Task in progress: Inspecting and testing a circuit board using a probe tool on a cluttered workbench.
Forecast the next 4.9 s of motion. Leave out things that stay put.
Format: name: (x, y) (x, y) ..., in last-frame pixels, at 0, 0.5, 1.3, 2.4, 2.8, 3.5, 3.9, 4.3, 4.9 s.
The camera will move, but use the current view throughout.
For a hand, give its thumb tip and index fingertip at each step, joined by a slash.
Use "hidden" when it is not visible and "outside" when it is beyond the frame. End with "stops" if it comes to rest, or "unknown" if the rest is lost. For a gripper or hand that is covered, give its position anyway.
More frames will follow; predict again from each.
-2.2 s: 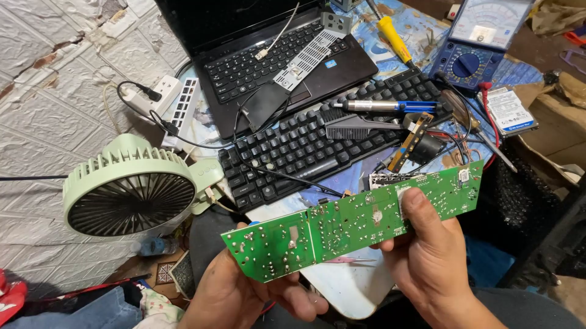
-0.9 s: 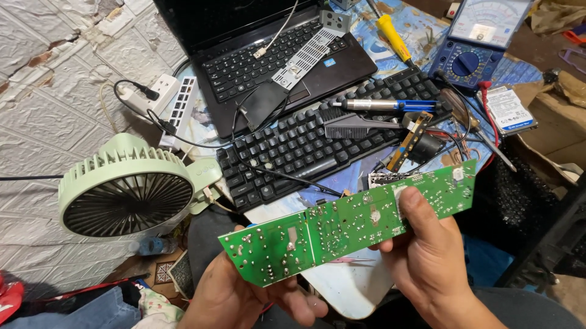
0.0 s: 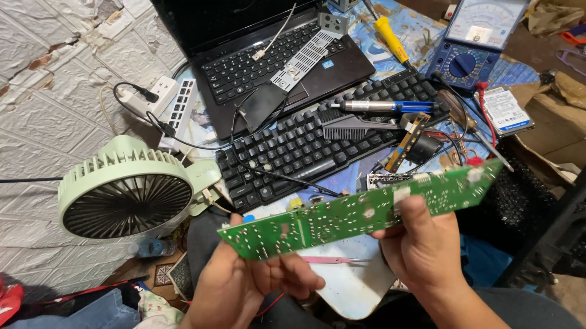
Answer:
long green circuit board: (359, 217) (354, 198) (356, 198) (359, 203) (330, 185) (324, 182) (334, 187) (339, 194) (342, 193)
pink metal tweezers: (333, 260) (333, 260) (333, 260) (333, 260) (319, 247) (356, 260) (314, 258) (280, 263) (277, 254)
left hand: (235, 219)/(307, 260) (234, 216)/(323, 245) (249, 226)/(321, 253) (274, 234)/(303, 195) (272, 222)/(292, 194) (252, 209)/(293, 187) (265, 208)/(306, 192) (268, 204)/(315, 198) (272, 205)/(317, 197)
right hand: (410, 198)/(400, 186) (401, 183)/(395, 174) (404, 181)/(393, 179) (406, 177)/(395, 168) (341, 259)/(342, 239) (394, 264)/(409, 266) (378, 279)/(385, 241) (343, 288)/(346, 257) (332, 281)/(340, 270)

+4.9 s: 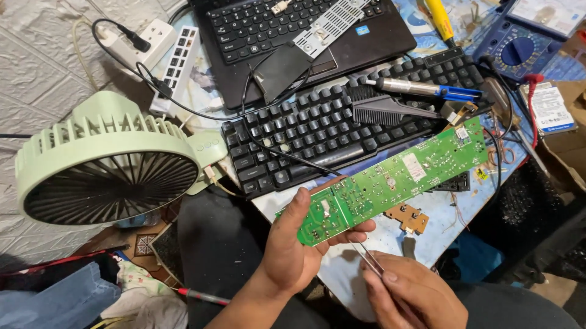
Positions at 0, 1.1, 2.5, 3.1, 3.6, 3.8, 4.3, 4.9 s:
long green circuit board: (385, 181) (383, 180) (371, 172) (379, 173) (381, 175) (379, 174) stops
pink metal tweezers: (385, 279) (358, 250) (357, 248) (361, 251) (362, 253) (357, 254) (346, 259) (344, 263)
left hand: (303, 189)/(349, 182) (299, 189)/(348, 184) (297, 198)/(341, 178) stops
right hand: (368, 278)/(383, 268) (362, 276)/(365, 250) (357, 279)/(364, 253) (361, 285)/(365, 257) (361, 280)/(366, 258) (360, 283)/(364, 259) (349, 297)/(353, 263) (348, 300)/(354, 269)

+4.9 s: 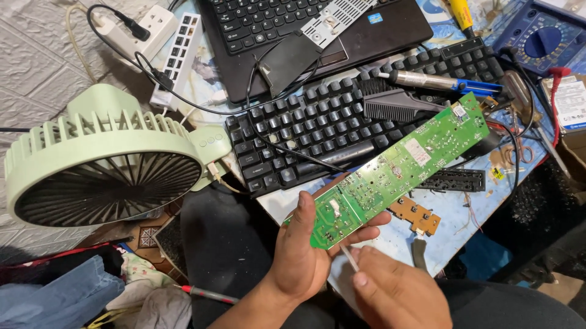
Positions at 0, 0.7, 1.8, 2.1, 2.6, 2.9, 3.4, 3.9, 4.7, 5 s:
long green circuit board: (390, 171) (390, 171) (400, 180) (400, 179) (401, 180) (405, 182) (404, 182) (403, 180) (414, 191) (417, 194)
pink metal tweezers: (354, 266) (355, 262) (366, 260) (361, 263) (363, 260) (366, 259) (364, 261) (364, 262) (376, 252) (379, 253)
left hand: (304, 194)/(361, 184) (304, 195)/(357, 181) (321, 206)/(360, 181) (324, 207)/(359, 180) (325, 208)/(358, 180) (329, 209)/(363, 182) (331, 207)/(362, 180) (331, 210)/(358, 179) (337, 215)/(367, 188) (339, 215)/(371, 189)
right hand: (355, 301)/(363, 270) (357, 300)/(361, 263) (373, 283)/(375, 263) (370, 293)/(366, 269) (370, 290)/(367, 265) (373, 286)/(373, 265) (372, 289)/(371, 264) (369, 283)/(368, 266) (379, 279)/(384, 257) (379, 274)/(383, 256)

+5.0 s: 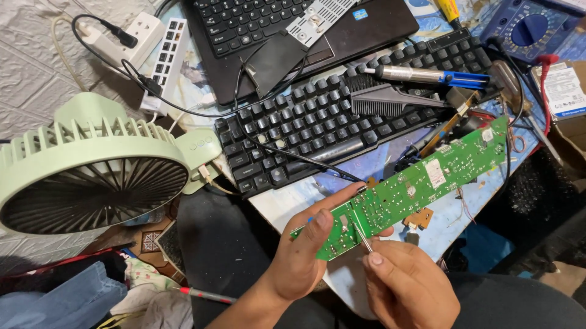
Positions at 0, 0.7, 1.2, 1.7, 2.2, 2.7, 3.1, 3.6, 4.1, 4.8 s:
long green circuit board: (405, 189) (410, 201) (408, 199) (406, 197) (407, 196) (407, 197) stops
pink metal tweezers: (370, 249) (398, 265) (395, 263) (407, 266) (407, 266) (408, 265) (408, 266) (407, 266) (408, 264) (411, 262)
left hand: (326, 214)/(361, 186) (329, 207)/(364, 193) (330, 208)/(366, 191) (337, 213)/(365, 191) stops
right hand: (371, 270)/(374, 252) (380, 259)/(389, 246) (377, 261)/(382, 245) (385, 252)/(389, 240) (384, 253)/(391, 241) (385, 251)/(392, 241) (386, 251)/(393, 241) (385, 251)/(390, 241) (387, 247)/(389, 239) (387, 246)/(392, 240)

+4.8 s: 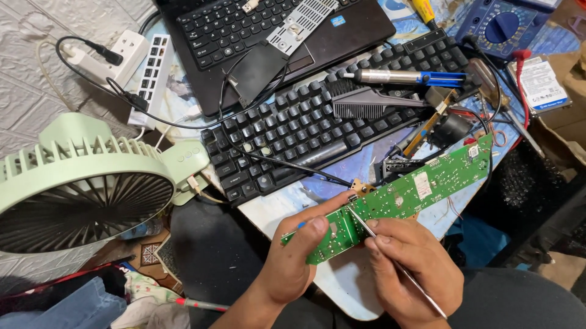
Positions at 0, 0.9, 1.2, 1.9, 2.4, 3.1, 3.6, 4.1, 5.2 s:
right hand: (373, 247)/(376, 240) (376, 247)/(380, 241) (377, 247)/(381, 244) (377, 243)/(381, 239) (376, 246)/(379, 240) (376, 250)/(380, 246) (378, 249)/(384, 245) (382, 246)/(389, 239) (381, 244)/(385, 239)

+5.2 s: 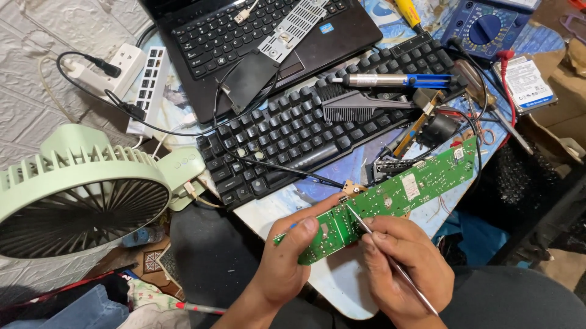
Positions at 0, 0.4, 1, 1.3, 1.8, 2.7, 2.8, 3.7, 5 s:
pink metal tweezers: (390, 259) (390, 260) (396, 259) (400, 258) (397, 256) (410, 252) (410, 252) (409, 258) (406, 257)
right hand: (369, 242)/(373, 237) (369, 243)/(373, 239) (373, 243)/(381, 238) (377, 239)/(386, 239) (374, 241)/(382, 239) (383, 233)/(393, 234) (383, 232)/(394, 236) (387, 236)/(396, 236) (386, 239)/(397, 236)

